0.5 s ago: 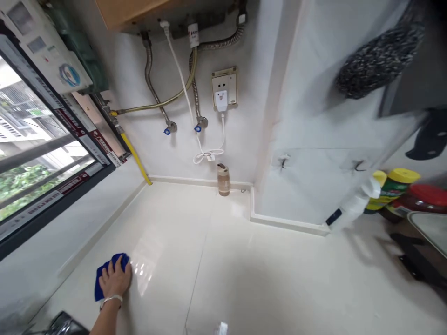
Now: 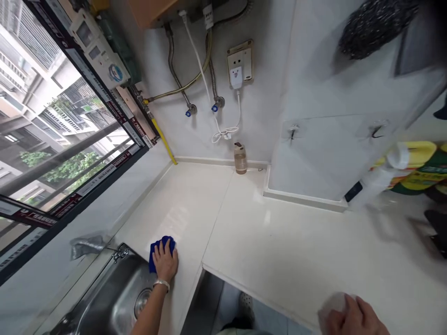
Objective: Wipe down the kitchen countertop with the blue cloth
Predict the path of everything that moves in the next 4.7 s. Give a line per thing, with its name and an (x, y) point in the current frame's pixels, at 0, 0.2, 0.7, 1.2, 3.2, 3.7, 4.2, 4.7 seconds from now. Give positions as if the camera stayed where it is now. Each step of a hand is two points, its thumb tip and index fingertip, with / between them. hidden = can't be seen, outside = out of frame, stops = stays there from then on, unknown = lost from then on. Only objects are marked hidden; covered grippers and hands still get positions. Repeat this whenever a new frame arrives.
blue cloth: (161, 252) (175, 260) (220, 251) (317, 272) (387, 220) (393, 195) (393, 216) (332, 261)
left hand: (173, 250)/(167, 241) (186, 261)/(182, 249) (232, 261)/(233, 243) (343, 323)/(348, 291) unknown

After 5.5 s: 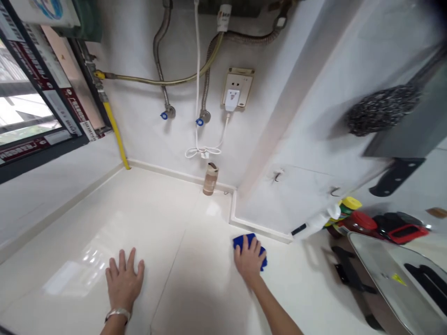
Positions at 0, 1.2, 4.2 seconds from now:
blue cloth: (249, 250) (211, 217) outside
right hand: (239, 248)/(246, 238) (202, 221)/(206, 210) outside/(266, 334)

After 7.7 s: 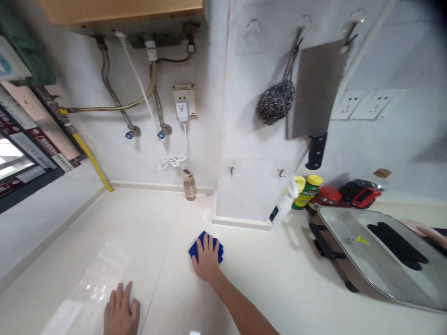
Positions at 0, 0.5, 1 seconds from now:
blue cloth: (206, 248) (206, 321) (230, 320)
right hand: (192, 258)/(199, 240) outside/(188, 326) outside/(214, 307)

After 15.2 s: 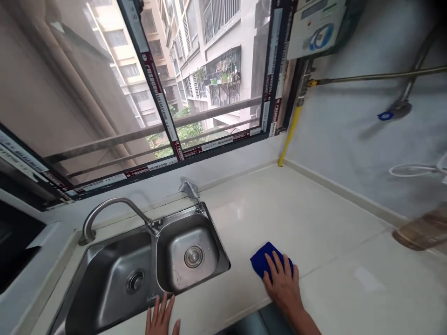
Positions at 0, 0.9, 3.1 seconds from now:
blue cloth: (270, 262) (229, 255) outside
right hand: (270, 274)/(266, 254) (229, 267)/(225, 251) outside

